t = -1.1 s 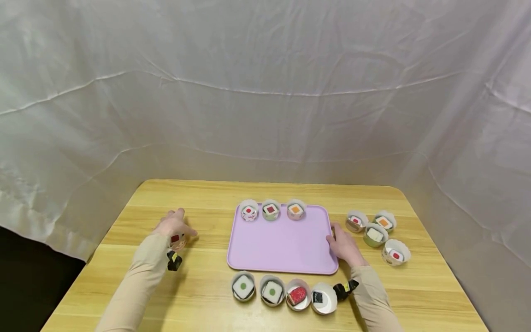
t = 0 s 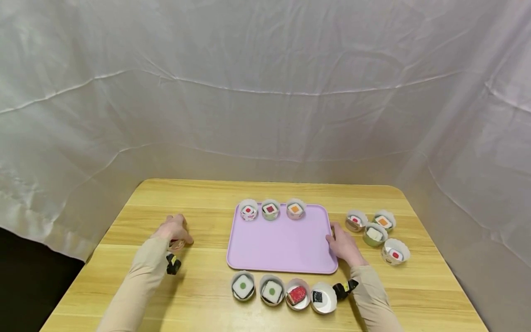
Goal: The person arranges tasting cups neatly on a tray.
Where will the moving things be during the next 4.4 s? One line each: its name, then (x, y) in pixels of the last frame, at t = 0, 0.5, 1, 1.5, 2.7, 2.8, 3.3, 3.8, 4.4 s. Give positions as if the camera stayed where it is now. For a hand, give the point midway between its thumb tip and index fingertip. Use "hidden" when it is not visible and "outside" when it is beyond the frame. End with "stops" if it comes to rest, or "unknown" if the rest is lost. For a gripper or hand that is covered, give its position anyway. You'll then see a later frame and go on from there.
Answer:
pink cup with red-square sushi: (176, 242) (176, 243) (176, 242) hidden (208, 226) (210, 227) (225, 226) (241, 225) (261, 220)
left hand: (189, 234) (188, 235) (187, 234) (190, 232) (213, 229) (216, 229) (232, 229) (247, 225) (267, 221)

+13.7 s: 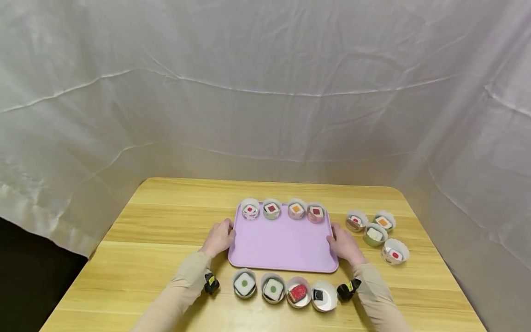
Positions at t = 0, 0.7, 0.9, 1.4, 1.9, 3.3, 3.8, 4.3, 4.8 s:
brownish cup with red-dot sushi: (357, 221) hidden hidden hidden hidden hidden hidden (351, 213) (347, 210)
right hand: (331, 230) (338, 216) (340, 211) (346, 207) (346, 210) (354, 220) (353, 221) (352, 215) (347, 213)

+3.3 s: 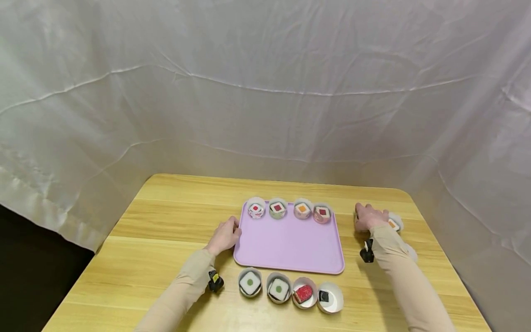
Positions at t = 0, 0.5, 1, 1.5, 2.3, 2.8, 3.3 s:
brownish cup with red-dot sushi: hidden hidden (357, 214) (354, 212) (348, 204) (337, 201) (323, 202)
right hand: (361, 221) (359, 222) (358, 216) (354, 214) (346, 206) (336, 203) (323, 205)

